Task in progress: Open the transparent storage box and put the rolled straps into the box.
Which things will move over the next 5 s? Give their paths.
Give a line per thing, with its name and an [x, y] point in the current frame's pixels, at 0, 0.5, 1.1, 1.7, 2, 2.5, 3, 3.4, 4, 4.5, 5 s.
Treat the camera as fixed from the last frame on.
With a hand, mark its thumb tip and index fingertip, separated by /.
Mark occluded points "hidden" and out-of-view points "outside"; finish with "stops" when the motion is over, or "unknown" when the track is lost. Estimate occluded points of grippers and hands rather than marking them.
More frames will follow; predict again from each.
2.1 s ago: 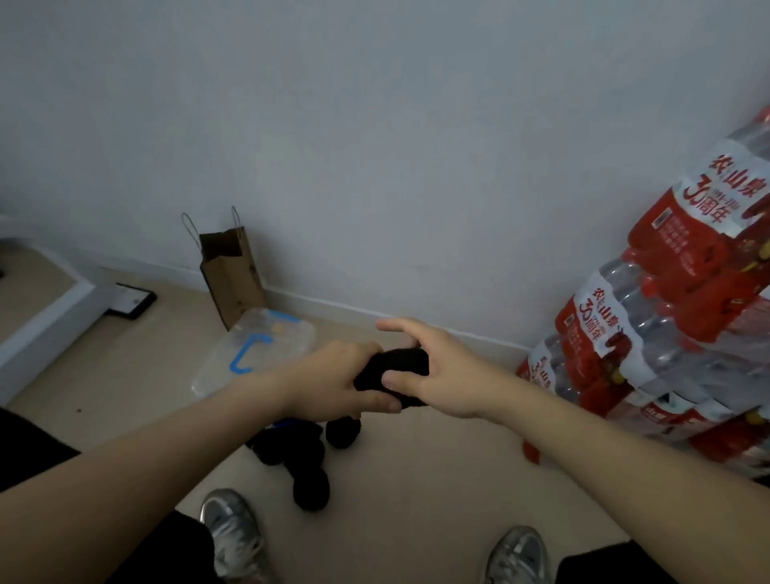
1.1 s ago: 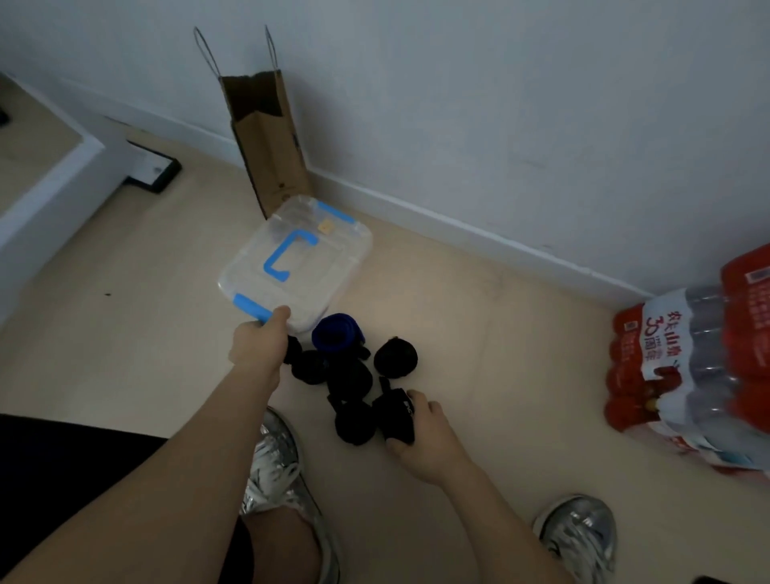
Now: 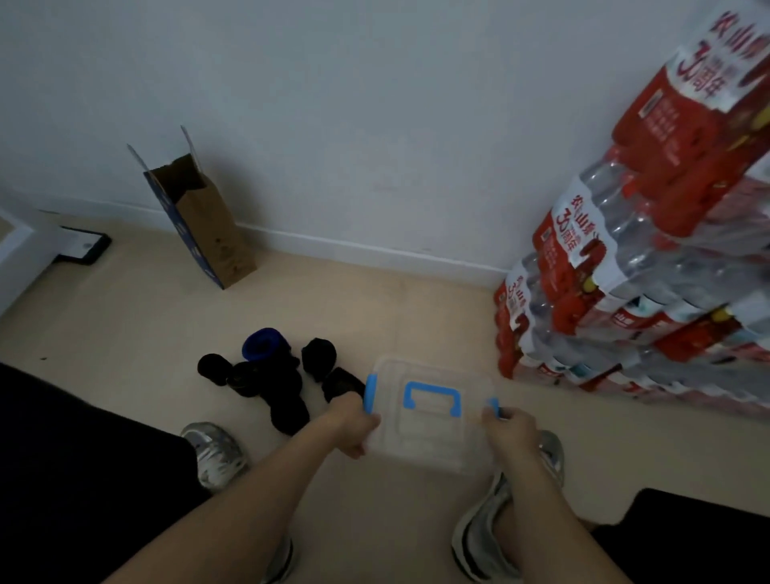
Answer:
transparent storage box with blue latches: [431, 419] [424, 413] [417, 407] [424, 407] stops
transparent lid with blue handle: [431, 407] [428, 401] [420, 385] [428, 355] [421, 347] [428, 349] stops
rolled black strap: [343, 385] [343, 385] [343, 385] [343, 385] [343, 385] [343, 385] [343, 385] [343, 385] [343, 385] [324, 372] [419, 404]
rolled black strap: [289, 415] [289, 415] [289, 415] [299, 413] [304, 411] [335, 372] [397, 413] [381, 426] stops
left hand: [378, 415]/[364, 424] [356, 408]/[361, 414] [362, 417]/[357, 403] [316, 405]/[309, 397] [290, 424]/[300, 393] [351, 381]/[323, 362] [365, 434]/[351, 421] [363, 434]/[344, 441] [322, 408]/[335, 380] [331, 367]/[316, 393] [369, 382]/[350, 391]
right hand: [484, 409]/[488, 421] [440, 407]/[444, 391] [397, 439]/[406, 408] [426, 357]/[424, 339] [414, 355]/[413, 339] [342, 414]/[348, 354] [386, 440]/[400, 404] [375, 431]/[387, 414] [401, 387]/[400, 412] [393, 400]/[394, 394] [408, 392]/[413, 394]

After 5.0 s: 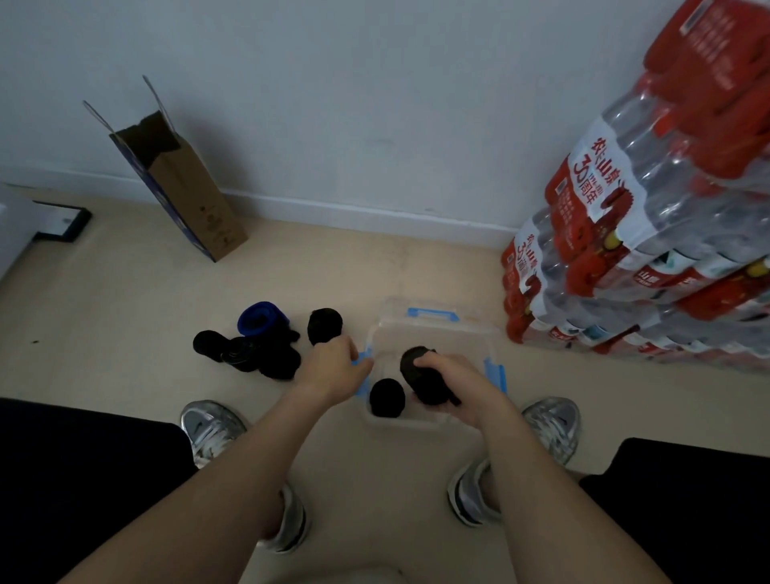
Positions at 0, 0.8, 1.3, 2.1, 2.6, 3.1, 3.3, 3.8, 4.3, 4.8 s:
rolled black strap: [425, 374] [390, 360] stops
rolled black strap: [325, 325] [329, 320] [336, 348] [419, 360] [420, 399] [417, 398] [419, 405] stops
rolled black strap: [279, 361] [279, 361] [279, 361] [279, 361] [279, 361] [279, 361] [279, 361] [298, 364] [379, 335] [463, 380]
left hand: [371, 354]/[351, 363] [330, 338]/[330, 314] [316, 350]/[326, 335] [404, 352]/[411, 343] [373, 417]/[368, 356] [380, 407]/[369, 357] [331, 357]/[326, 354] [288, 377]/[294, 344] [398, 349]/[357, 327] [408, 421]/[425, 387]
right hand: [412, 362]/[418, 364] [389, 359]/[393, 367] [422, 377]/[425, 391] [398, 378]/[420, 353] [418, 402]/[421, 396] [411, 408]/[422, 405] [395, 375]/[401, 371] [410, 371]/[395, 368] [366, 372]/[378, 310] [456, 405]/[459, 366]

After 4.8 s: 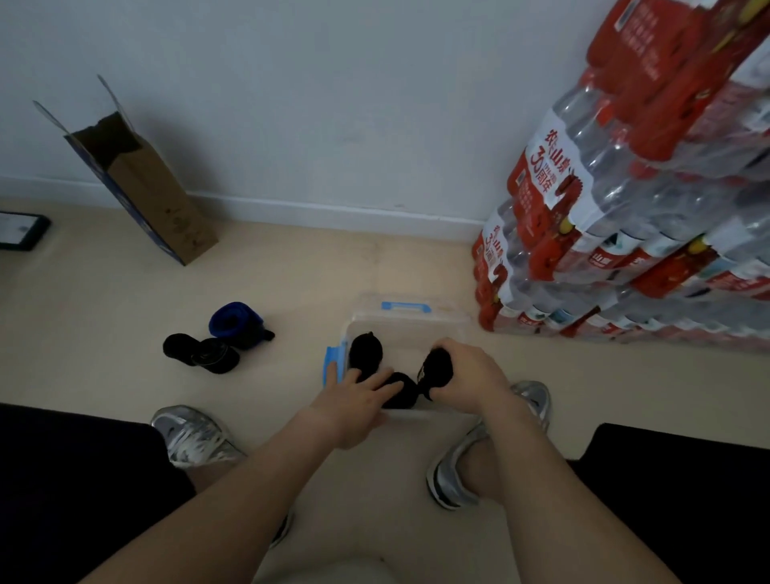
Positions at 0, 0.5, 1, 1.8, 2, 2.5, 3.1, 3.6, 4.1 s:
rolled black strap: [437, 368] [427, 385] [438, 383] stops
rolled black strap: [218, 355] [218, 355] [218, 355] [220, 358] [258, 370] [402, 348] stops
rolled blue and black strap: [237, 325] [237, 325] [237, 325] [237, 325] [237, 325] [237, 325] [237, 325] [237, 330] [306, 314]
left hand: [384, 412]/[400, 377] [381, 415]/[396, 382] [272, 355]/[258, 336] [228, 362]/[205, 354] [257, 353]/[233, 359] [371, 359]/[355, 346] [359, 362]/[347, 334] [247, 357]/[251, 323] [326, 315]/[307, 308]
right hand: [429, 392]/[432, 355] [440, 388]/[437, 374] [354, 348]/[351, 345] [356, 353]/[350, 353] [345, 351]/[345, 349] [386, 367]/[405, 335] [404, 357]/[407, 358] [367, 357]/[375, 373] [361, 354]/[376, 352]

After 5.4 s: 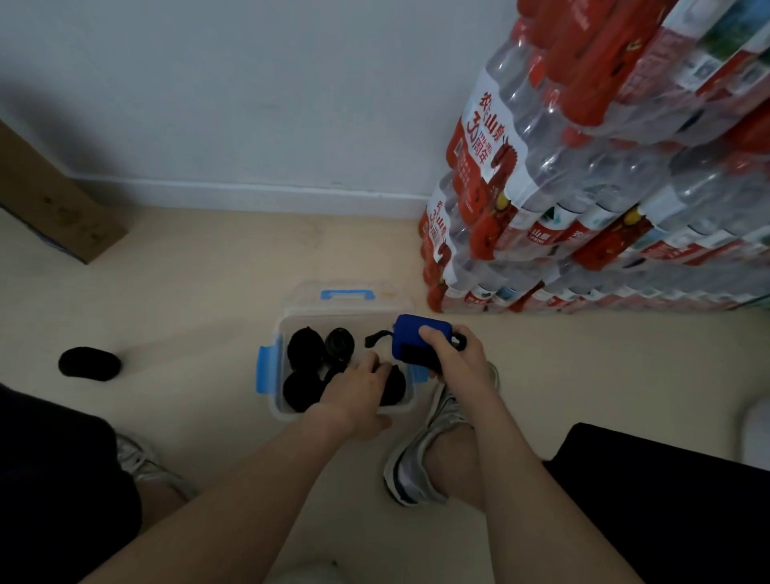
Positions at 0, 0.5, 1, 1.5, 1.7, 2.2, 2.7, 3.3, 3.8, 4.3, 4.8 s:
rolled blue and black strap: [421, 341] [374, 342] [370, 344] [371, 346] [372, 346] [374, 347] [376, 343] stops
left hand: [388, 421]/[387, 363] [384, 411]/[386, 376] [377, 412]/[361, 383] [379, 411]/[345, 342] [379, 411]/[346, 341] [379, 411]/[345, 340] [378, 409]/[346, 340] [378, 411]/[348, 342] [351, 405]/[344, 375] [371, 394]/[368, 347] [368, 394]/[373, 348]
right hand: [422, 329]/[434, 334] [359, 355]/[392, 329] [364, 349]/[377, 327] [369, 371]/[374, 340] [370, 371]/[382, 346] [374, 375]/[378, 336] [380, 358]/[380, 338] [383, 383]/[381, 347] [399, 364]/[397, 353] [397, 359]/[399, 331] [392, 363]/[396, 339]

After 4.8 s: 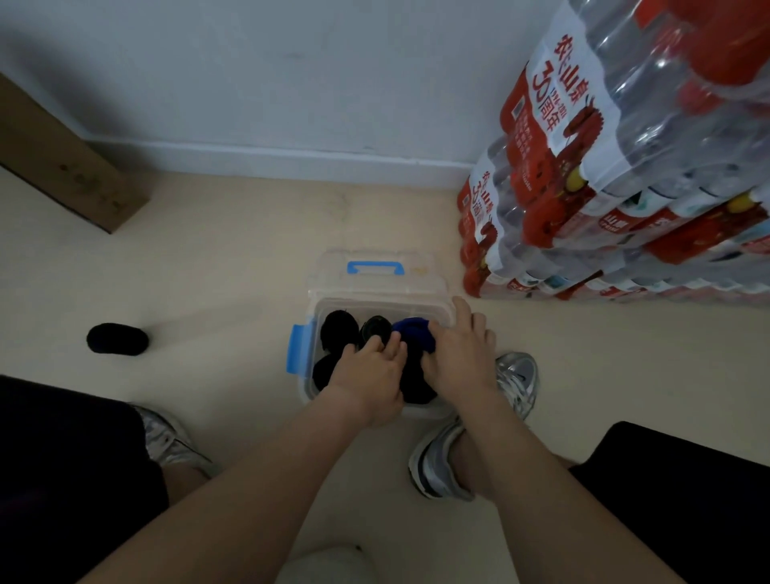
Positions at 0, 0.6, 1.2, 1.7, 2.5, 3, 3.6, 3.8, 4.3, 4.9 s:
small rolled black strap: [118, 340] [118, 340] [118, 340] [118, 340] [118, 340] [226, 329] [398, 326] [416, 335] [438, 326] [400, 354]
left hand: [398, 386]/[404, 337] [391, 390]/[392, 357] [395, 384]/[402, 343] [394, 386]/[404, 346] [133, 373]/[129, 321] [216, 323]/[202, 327] [315, 360]/[315, 359] [323, 392]/[313, 381] [332, 401]/[375, 350] [343, 404]/[384, 372]
right hand: [424, 354]/[429, 328] [400, 333]/[418, 346] [425, 338]/[418, 341] [426, 332]/[420, 329] [279, 365]/[286, 360] [270, 344]/[273, 333] [377, 346]/[395, 331] [393, 343]/[413, 339] [426, 334]/[442, 326] [389, 363]/[407, 351]

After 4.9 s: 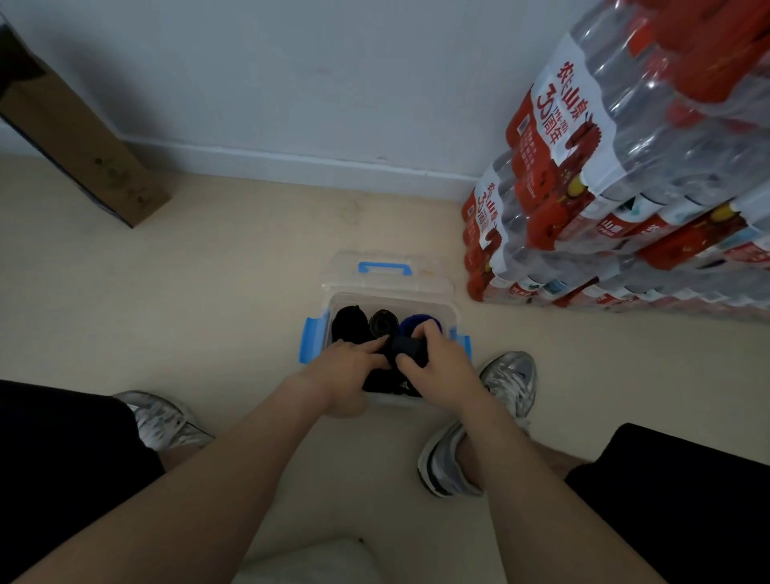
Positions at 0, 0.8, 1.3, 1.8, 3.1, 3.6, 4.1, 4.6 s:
small rolled black strap: [408, 349] [402, 352] [398, 346] [385, 337] [364, 349] [366, 347] [364, 351] [364, 355]
left hand: [354, 393]/[393, 365] [382, 407]/[389, 370] [383, 403]/[396, 365] [372, 403]/[382, 368] [357, 368]/[352, 335] [358, 370]/[351, 335] [358, 369]/[353, 334] [352, 365]/[347, 343]
right hand: [399, 355]/[416, 345] [395, 364]/[399, 342] [392, 343]/[398, 333] [366, 340]/[374, 330] [371, 354]/[372, 343] [369, 355]/[377, 336] [382, 349]/[367, 319] [369, 347]/[378, 330]

